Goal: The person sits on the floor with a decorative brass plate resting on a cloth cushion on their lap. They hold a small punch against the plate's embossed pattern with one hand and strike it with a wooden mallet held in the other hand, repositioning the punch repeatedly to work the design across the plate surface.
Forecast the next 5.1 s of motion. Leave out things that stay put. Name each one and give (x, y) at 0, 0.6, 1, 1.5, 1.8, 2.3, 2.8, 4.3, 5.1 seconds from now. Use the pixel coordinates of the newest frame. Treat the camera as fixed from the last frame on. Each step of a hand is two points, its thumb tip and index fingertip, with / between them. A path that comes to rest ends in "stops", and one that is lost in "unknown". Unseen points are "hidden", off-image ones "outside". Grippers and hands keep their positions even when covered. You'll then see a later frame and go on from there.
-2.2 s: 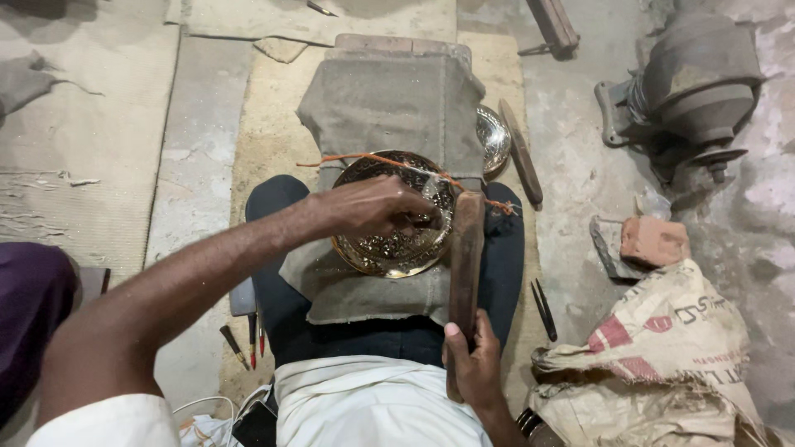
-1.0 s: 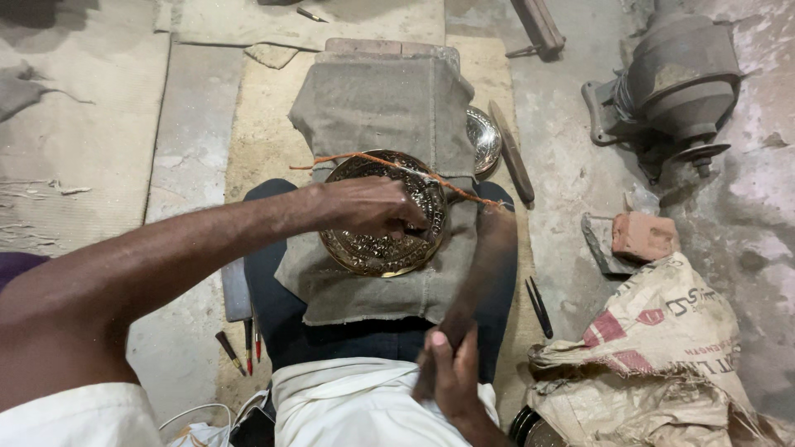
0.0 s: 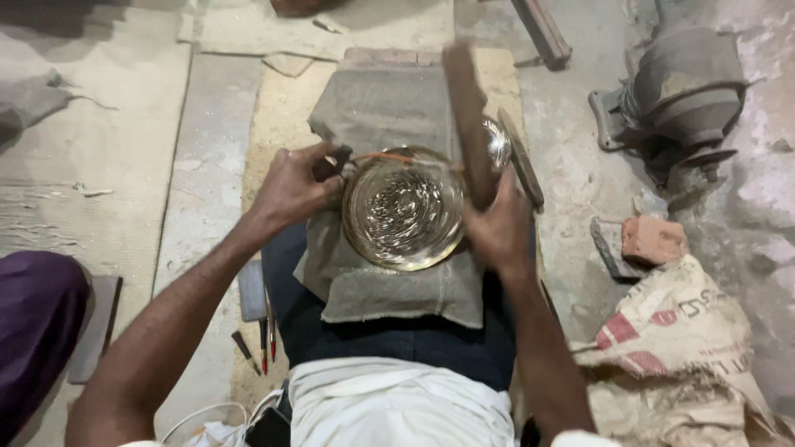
wooden mallet stick: (472, 130) (499, 207) (497, 220) (507, 229) (478, 222) (484, 214) (505, 185) (467, 166) (495, 189)
small metal punch: (338, 156) (416, 181) (426, 188) (429, 189) (418, 189) (414, 185) (417, 185) (389, 192) (375, 195)
orange cord: (407, 159) (434, 167) stops
left hand: (336, 179)/(341, 153) (417, 196)/(433, 180) (415, 205)/(433, 189) (417, 203)/(434, 188) (413, 203)/(432, 189) (407, 200)/(418, 188) (405, 204)/(418, 183) (385, 205)/(390, 182) (386, 206)/(383, 190)
right hand: (452, 200)/(489, 183) (498, 248)/(516, 218) (504, 258)/(522, 227) (508, 259)/(527, 232) (510, 275)/(519, 233) (523, 250)/(522, 215) (510, 219)/(522, 198) (515, 196)/(501, 164) (523, 209)/(520, 189)

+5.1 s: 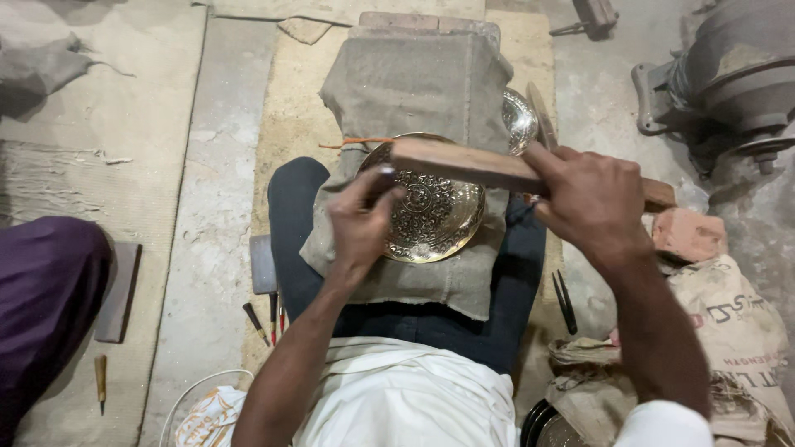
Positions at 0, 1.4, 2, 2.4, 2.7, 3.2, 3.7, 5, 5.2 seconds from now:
wooden mallet stick: (515, 173) (527, 352) stops
small metal punch: (386, 175) (339, 223) (339, 225) (340, 224) (341, 224) (329, 173) (396, 150) (376, 123) (369, 121)
engraved brass plate: (421, 197) (582, 323) (580, 437) (580, 437) hidden hidden hidden hidden hidden
engraved brass plate: (519, 119) (519, 119) (519, 119) (519, 119) (519, 119) (520, 116) (607, 115) (415, 198) (415, 198)
orange cord: (373, 140) (373, 140) (373, 140) (373, 140) (373, 140) (373, 140) (446, 158) (445, 144) (445, 144)
printed cement sack: (723, 354) (723, 354) (714, 373) (719, 371) (720, 363) stops
left hand: (397, 187)/(394, 170) (355, 226)/(344, 208) (357, 229)/(348, 212) (359, 232)/(348, 214) (359, 229)/(348, 211) (338, 186)/(339, 167) (397, 160)/(391, 152) (389, 132)/(387, 129) (378, 129)/(382, 124)
right hand: (543, 196)/(542, 174) (614, 303)/(606, 308) (619, 384)/(619, 393) (664, 411)/(661, 418) (620, 368)/(615, 372) (501, 122)/(544, 99) (642, 119)/(657, 111) (490, 150)/(497, 153) (529, 160)/(530, 185)

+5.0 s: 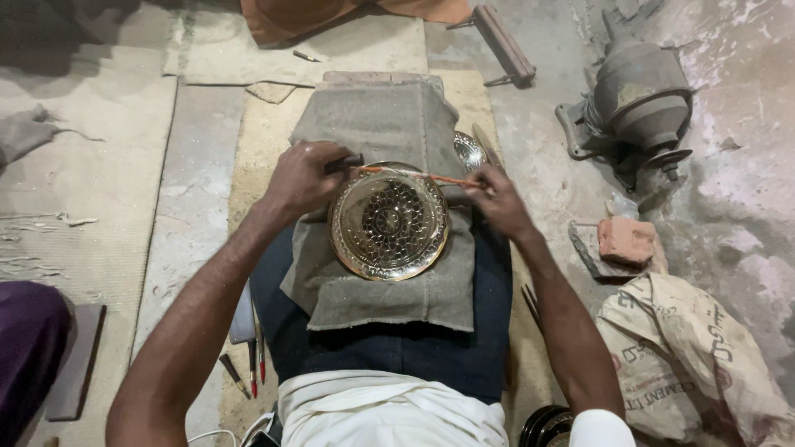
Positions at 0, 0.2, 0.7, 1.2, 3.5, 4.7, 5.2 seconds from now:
wooden mallet stick: (509, 370) (509, 370) (514, 353) (517, 280) (415, 261) (467, 291) (530, 257)
small metal punch: (348, 160) (341, 159) (267, 169) (266, 183) hidden (327, 218) (390, 235)
orange cord: (410, 174) (407, 175) (397, 161) stops
left hand: (360, 167)/(358, 165) (350, 166)/(352, 162) (287, 158)/(283, 151) (317, 177)/(278, 169) unknown
right hand: (449, 174)/(455, 178) (483, 182)/(488, 205) (501, 278)/(492, 272) (520, 312)/(531, 281) (448, 277)/(445, 238) (502, 293)/(491, 265) (506, 292)/(529, 266)

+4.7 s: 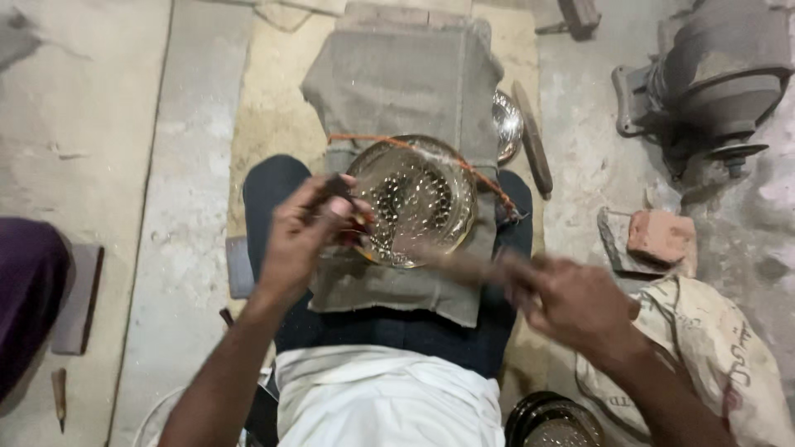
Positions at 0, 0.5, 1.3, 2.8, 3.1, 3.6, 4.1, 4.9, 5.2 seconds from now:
wooden mallet stick: (478, 268) (552, 240) (475, 194) (509, 194) (482, 180) (500, 204) (473, 193) (498, 177) (496, 175)
small metal punch: (338, 192) (406, 211) (396, 213) (393, 215) (396, 214) (390, 219) (394, 212) (405, 206) (405, 206)
left hand: (350, 213)/(354, 187) (407, 236)/(413, 201) (405, 235)/(401, 202) (397, 232)/(400, 204) (400, 234)/(401, 206) (396, 232)/(401, 206) (392, 231)/(401, 203) (407, 229)/(408, 205) (405, 229)/(404, 203)
right hand: (519, 288)/(512, 255) (523, 283)/(552, 258) (519, 234)/(512, 192) (536, 215)/(508, 179) (533, 216)/(506, 173) (532, 226)/(510, 195) (527, 225)/(506, 188) (510, 234)/(510, 180) (515, 237)/(505, 191)

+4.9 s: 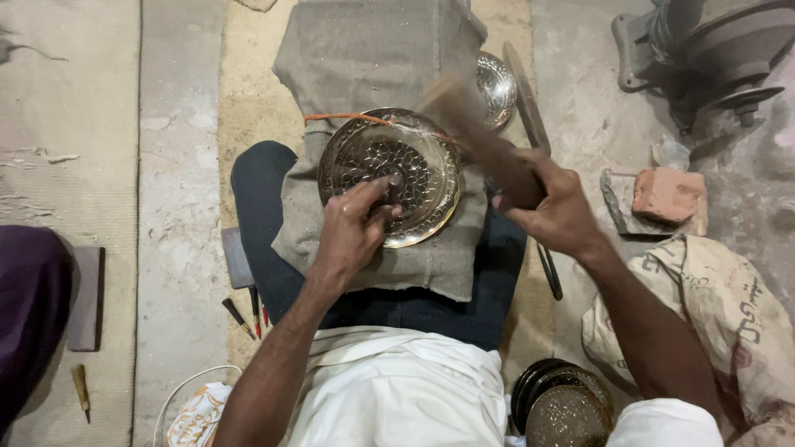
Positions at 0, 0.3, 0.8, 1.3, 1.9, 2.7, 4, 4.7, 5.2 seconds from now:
wooden mallet stick: (487, 147) (486, 145) (461, 186) (442, 155) (447, 162) (474, 147) (430, 170) (436, 166) (426, 177)
left hand: (397, 209)/(397, 183) (396, 209)/(393, 181) (396, 211)/(392, 192) (389, 212)/(395, 189) (391, 211)/(395, 190) (385, 196)/(392, 175) (383, 204)/(390, 183) stops
right hand: (504, 206)/(500, 149) (510, 208)/(496, 161) (497, 217)/(482, 180) (482, 215)/(470, 173) (487, 220)/(472, 171) (490, 214)/(504, 172) (491, 217)/(480, 166) (479, 218)/(472, 170) (487, 227)/(472, 177)

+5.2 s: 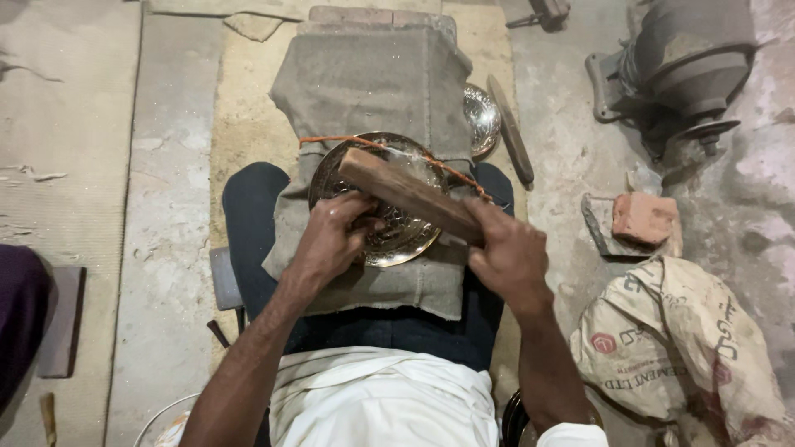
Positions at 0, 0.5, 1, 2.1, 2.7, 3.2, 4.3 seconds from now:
wooden mallet stick: (416, 199) (427, 192) (487, 201) (435, 202) (438, 202) (427, 189) (405, 200)
small metal punch: (373, 206) (374, 198) (382, 206) (381, 202) (380, 201) (356, 204) (353, 208)
left hand: (373, 224)/(381, 200) (369, 216)/(380, 195) (375, 230)/(380, 207) (375, 225)/(378, 206) (371, 226)/(377, 203) (361, 227)/(356, 203) (358, 223)/(359, 203)
right hand: (476, 247)/(461, 199) (475, 246)/(471, 195) (466, 269)/(472, 236) (449, 278)/(460, 250) (454, 277)/(466, 255) (463, 258)/(469, 243) (449, 254)/(463, 242)

